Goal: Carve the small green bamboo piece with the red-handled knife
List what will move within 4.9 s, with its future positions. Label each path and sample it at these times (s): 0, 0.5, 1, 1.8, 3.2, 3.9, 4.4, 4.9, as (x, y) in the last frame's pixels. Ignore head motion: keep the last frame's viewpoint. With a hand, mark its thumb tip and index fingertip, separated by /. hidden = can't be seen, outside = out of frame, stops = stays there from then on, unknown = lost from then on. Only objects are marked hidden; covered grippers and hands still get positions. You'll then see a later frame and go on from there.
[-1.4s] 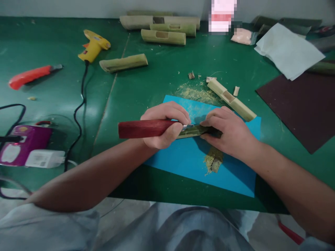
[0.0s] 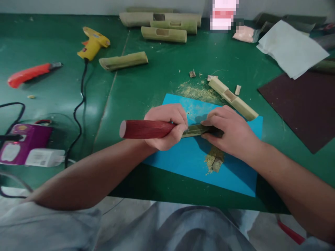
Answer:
red-handled carving knife: (153, 129) (149, 126) (152, 128) (150, 130) (153, 127) (165, 111) (180, 100) (182, 109)
left hand: (189, 126)/(183, 133) (185, 124)/(181, 130) (186, 125)/(181, 131) (184, 127)/(181, 133) (187, 125)/(185, 131) (197, 113)/(194, 123) (200, 101)/(197, 113) (204, 108)/(197, 119)

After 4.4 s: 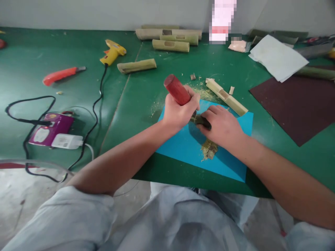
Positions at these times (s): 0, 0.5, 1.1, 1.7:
red-handled carving knife: (181, 95) (181, 102) (188, 98) (182, 102)
left hand: (197, 96)/(194, 106) (200, 101)/(193, 110) (203, 101)/(193, 108) (201, 103)/(194, 111)

